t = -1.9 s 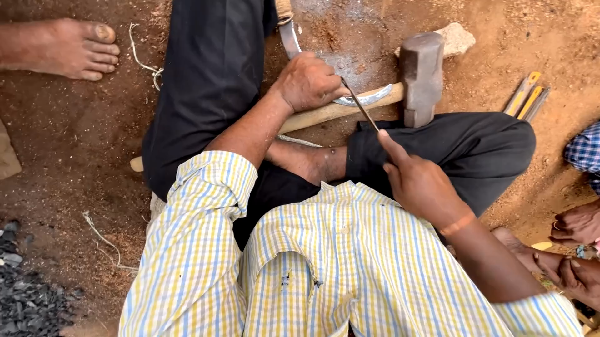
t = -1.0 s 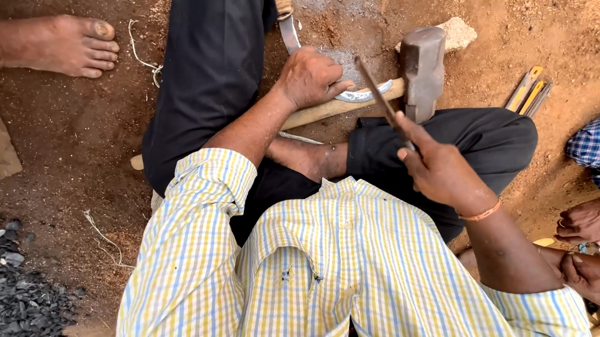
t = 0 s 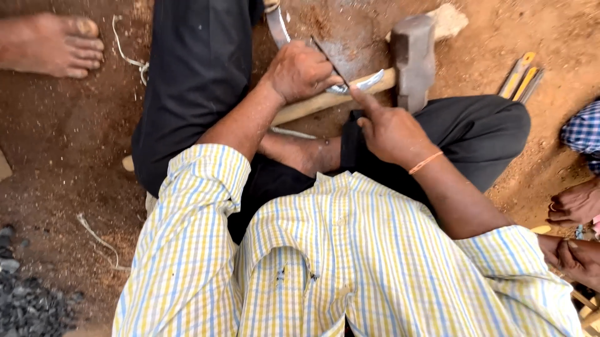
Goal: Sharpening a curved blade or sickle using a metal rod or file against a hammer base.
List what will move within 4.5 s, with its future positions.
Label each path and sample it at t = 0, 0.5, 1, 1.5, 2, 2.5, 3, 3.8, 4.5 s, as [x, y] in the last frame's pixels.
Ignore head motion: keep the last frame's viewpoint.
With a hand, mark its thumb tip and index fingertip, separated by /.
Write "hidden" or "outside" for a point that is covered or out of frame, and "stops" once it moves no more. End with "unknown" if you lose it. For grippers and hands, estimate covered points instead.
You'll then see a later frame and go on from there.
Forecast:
long metal file: [335, 70] [344, 52] [372, 109] [349, 70] [368, 95] [398, 49] [381, 111] [343, 82] [363, 109]
sickle with wooden handle: [281, 36] [284, 33] [285, 30] [289, 31] [289, 26] [280, 35] stops
left hand: [345, 82]/[324, 76] [348, 80]/[330, 74] [351, 81]/[322, 74] [353, 76]/[327, 73] [353, 73]/[329, 72] [346, 68]/[325, 67] [337, 76]/[317, 71] stops
right hand: [368, 125]/[365, 87] [368, 110]/[367, 67] [394, 165]/[394, 124] [371, 130]/[371, 93] [391, 156]/[389, 115] [402, 114]/[399, 89] [393, 157]/[400, 118] [372, 142]/[364, 101] [387, 161]/[391, 120]

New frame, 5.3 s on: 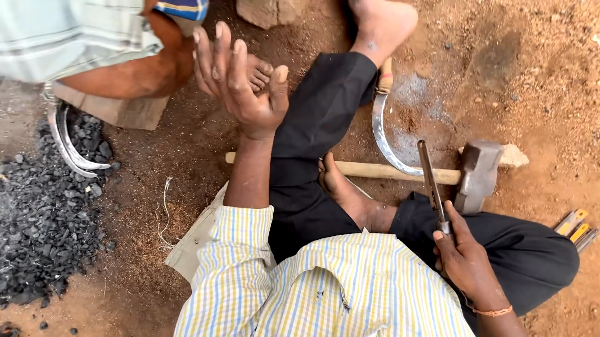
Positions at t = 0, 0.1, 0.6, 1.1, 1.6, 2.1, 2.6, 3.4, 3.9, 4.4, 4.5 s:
long metal file: [431, 184] [427, 187] [443, 169] [425, 185] [418, 190] [406, 160] [413, 189] [420, 190] [414, 186] [411, 174] [397, 145]
sickle with wooden handle: [380, 134] [380, 134] [380, 134] [380, 118] stops
left hand: [281, 68]/[241, 44] [259, 70]/[210, 50] [476, 283]/[506, 269] [403, 166]/[390, 158] [402, 168]/[389, 159] [401, 166]/[387, 157] [400, 166]/[387, 158] [403, 168]/[388, 157] [404, 165]/[387, 155] stops
right hand: [436, 232]/[450, 204] [431, 234]/[444, 205] [440, 253]/[446, 227] [430, 232]/[438, 203] [426, 240]/[432, 209] [411, 208]/[418, 180] [418, 233]/[424, 201] [426, 237]/[431, 209] [420, 230]/[426, 199] [418, 221]/[421, 192] [413, 188]/[417, 160]

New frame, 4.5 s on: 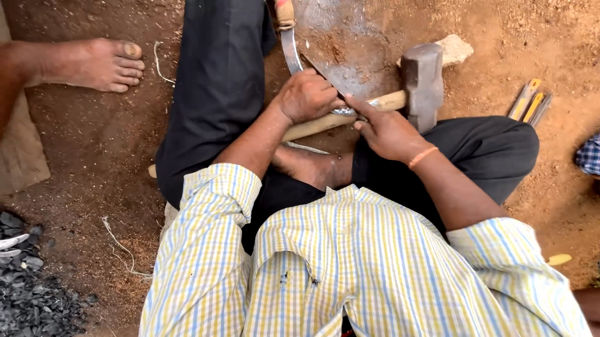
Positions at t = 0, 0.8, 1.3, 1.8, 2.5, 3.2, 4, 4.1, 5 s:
long metal file: [328, 82] [340, 94] [342, 79] [368, 125] [360, 119] [339, 89] [357, 118] [354, 113] [429, 59]
left hand: [342, 100]/[323, 97] [343, 101]/[322, 97] [345, 98]/[323, 95] [347, 101]/[323, 94] [346, 98]/[323, 95] [347, 99]/[323, 95] [343, 98]/[319, 96] [342, 95]/[319, 94] [380, 32]/[362, 2]
right hand: [360, 125]/[355, 91] [369, 143]/[366, 110] [365, 125]/[360, 91] [391, 173]/[388, 137] [382, 168]/[377, 133] [366, 134]/[360, 98] [384, 165]/[378, 129] [373, 161]/[369, 126] [415, 118]/[420, 91]

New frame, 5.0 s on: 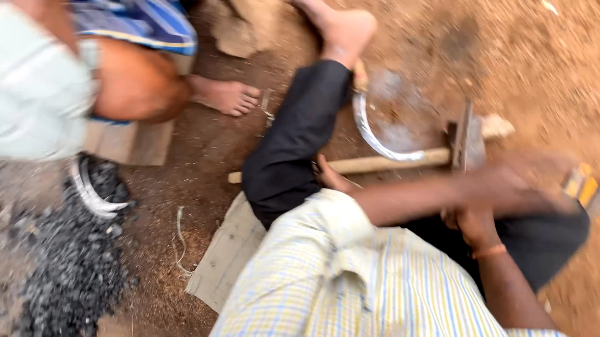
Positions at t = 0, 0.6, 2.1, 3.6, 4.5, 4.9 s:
long metal file: [464, 140] [485, 146] [426, 163] [406, 188] [382, 165] [384, 178]
sickle with wooden handle: [364, 126] [364, 126] [350, 105] [348, 133] [347, 133] [343, 134]
left hand: [423, 106]/[413, 88] [337, 73]/[311, 49] [378, 142]/[371, 136] [382, 168]/[369, 164] [383, 174]/[370, 169] [381, 174]/[368, 167]
right hand: [450, 185]/[456, 166] [462, 194]/[475, 171] [420, 212]/[433, 184] [419, 232]/[423, 203] [398, 212]/[398, 184] [405, 226]/[404, 194]

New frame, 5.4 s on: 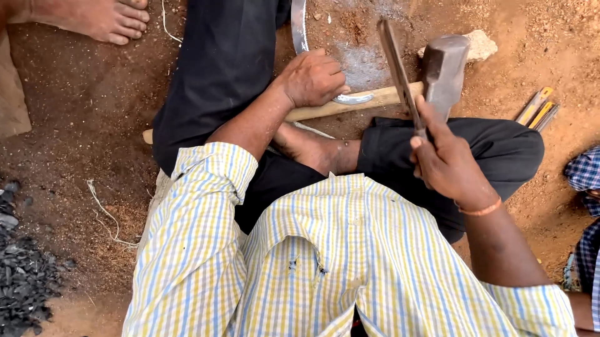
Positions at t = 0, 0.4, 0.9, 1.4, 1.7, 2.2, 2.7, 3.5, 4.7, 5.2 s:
long metal file: [400, 75] [370, 111] [346, 81] [371, 118] [369, 116] [362, 106] [358, 104] [362, 110] [362, 100] [333, 65]
right hand: [408, 136]/[414, 95] [392, 155]/[388, 120] [376, 137]/[371, 106] [388, 167]/[388, 131] [386, 171]/[387, 135] [380, 158]/[378, 123] [378, 155]/[375, 121] [381, 158]/[382, 120] [378, 145]/[376, 110] [366, 127]/[362, 94]

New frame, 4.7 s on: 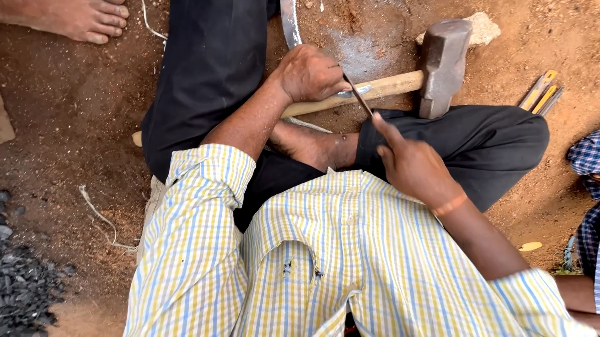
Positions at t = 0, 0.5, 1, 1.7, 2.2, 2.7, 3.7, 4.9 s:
long metal file: [360, 98] [330, 63] [367, 62] [547, 193] [507, 97] [508, 92] [390, 103] [370, 125]
sickle with wooden handle: [292, 36] [287, 36] [302, 28] [258, 230] [258, 230] [258, 230] [295, 22] [295, 51]
left hand: [350, 86]/[326, 80] [348, 86]/[325, 80] [353, 87]/[341, 68] outside unknown
right hand: [377, 143]/[374, 108] [364, 126]/[360, 92] [386, 109]/[395, 67] [259, 133]/[222, 152] [327, 107]/[313, 95] [481, 83]/[484, 75] [395, 151]/[400, 134] [401, 176]/[394, 140]

